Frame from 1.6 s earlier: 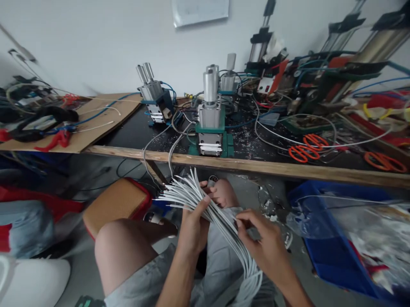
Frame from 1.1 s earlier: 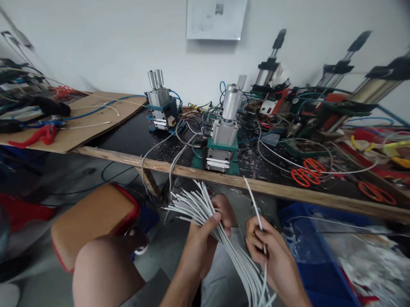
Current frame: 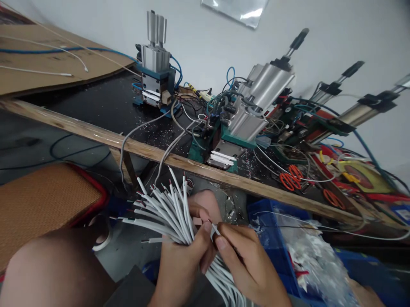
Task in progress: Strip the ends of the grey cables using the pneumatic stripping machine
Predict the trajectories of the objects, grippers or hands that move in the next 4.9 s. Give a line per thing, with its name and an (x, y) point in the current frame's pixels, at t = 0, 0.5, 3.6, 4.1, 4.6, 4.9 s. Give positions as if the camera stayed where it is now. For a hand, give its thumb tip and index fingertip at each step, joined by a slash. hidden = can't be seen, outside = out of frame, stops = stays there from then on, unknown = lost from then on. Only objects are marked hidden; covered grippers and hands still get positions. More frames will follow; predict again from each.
bundle of grey cables: (187, 239) (184, 239) hidden (178, 198) (194, 210) (190, 209)
single grey cable: (218, 233) (215, 234) (224, 195) (226, 196) (229, 216) (224, 215)
right hand: (217, 234)/(220, 256) (216, 232)/(216, 257) (223, 170)/(222, 164) (224, 173)/(222, 165) (235, 227)/(226, 218) (228, 225)/(218, 217)

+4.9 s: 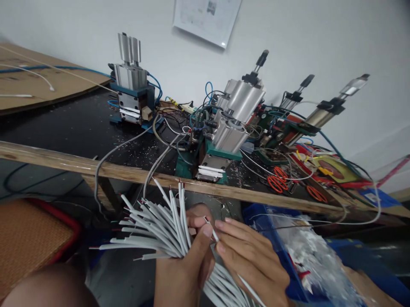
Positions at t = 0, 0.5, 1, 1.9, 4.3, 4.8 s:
bundle of grey cables: (179, 246) (178, 237) (191, 238) (207, 242) hidden (204, 240)
single grey cable: (219, 242) (268, 281) (274, 284) hidden hidden hidden
left hand: (214, 222)/(201, 223) (197, 210)/(197, 213) (201, 219)/(202, 215) (190, 213)/(202, 212) unknown
right hand: (225, 252)/(213, 249) (283, 245)/(269, 232) outside outside/(175, 273) unknown

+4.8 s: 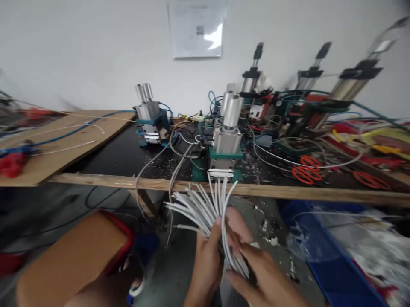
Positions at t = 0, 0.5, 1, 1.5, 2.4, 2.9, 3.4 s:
bundle of grey cables: (218, 230) (227, 246) (211, 260) (205, 259) (211, 262) (208, 264) (208, 261)
single grey cable: hidden (251, 225) (245, 260) (243, 262) (240, 277) stops
left hand: (225, 213)/(232, 242) (233, 236)/(228, 228) (229, 242)/(228, 242) (227, 245)/(222, 249) (235, 246)/(233, 250) (228, 246)/(231, 259) (230, 244)/(229, 257)
right hand: (232, 262)/(226, 239) (247, 212)/(240, 227) (251, 265)/(250, 293) (245, 265)/(246, 288) (234, 260)/(245, 285) (230, 260)/(241, 284) (231, 257)/(243, 288)

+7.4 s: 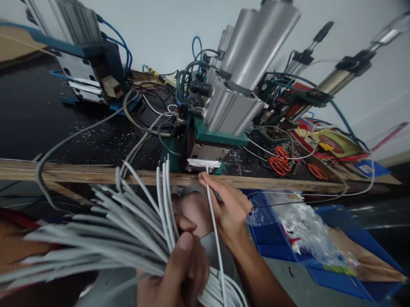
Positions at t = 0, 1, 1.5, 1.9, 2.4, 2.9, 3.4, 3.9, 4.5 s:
bundle of grey cables: (157, 256) (170, 305) (170, 298) (175, 286) (179, 278) (178, 281) (180, 289) (183, 292) (184, 294)
single grey cable: (212, 213) (220, 300) (219, 303) (217, 290) (216, 280) (218, 284) (222, 293) (225, 298) (228, 306)
orange-handled scissors: (278, 165) (278, 165) (278, 165) (283, 165) (259, 295) (260, 298) (265, 298) (260, 293) (271, 295)
left hand: (195, 222)/(193, 221) (208, 269)/(192, 247) (217, 256)/(203, 255) unknown

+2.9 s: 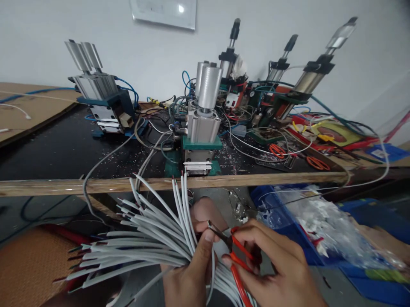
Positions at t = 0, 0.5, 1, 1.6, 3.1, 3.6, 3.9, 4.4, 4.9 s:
bundle of grey cables: (183, 254) (182, 255) (184, 256) (184, 255) hidden (179, 245) (181, 272) (182, 275) (184, 272)
single grey cable: (213, 256) (213, 257) (214, 259) (215, 263) hidden hidden (209, 240) stops
orange-handled scissors: (237, 254) (236, 250) (239, 252) (241, 248) (249, 252) (248, 257) (247, 260) (245, 265) (241, 263)
left hand: (200, 242)/(200, 227) (202, 239)/(206, 230) (205, 236)/(207, 230) (207, 237)/(210, 241) unknown
right hand: (232, 246)/(237, 253) (242, 243)/(236, 236) (238, 252)/(234, 244) (238, 245)/(238, 238) (249, 255)/(244, 238) unknown

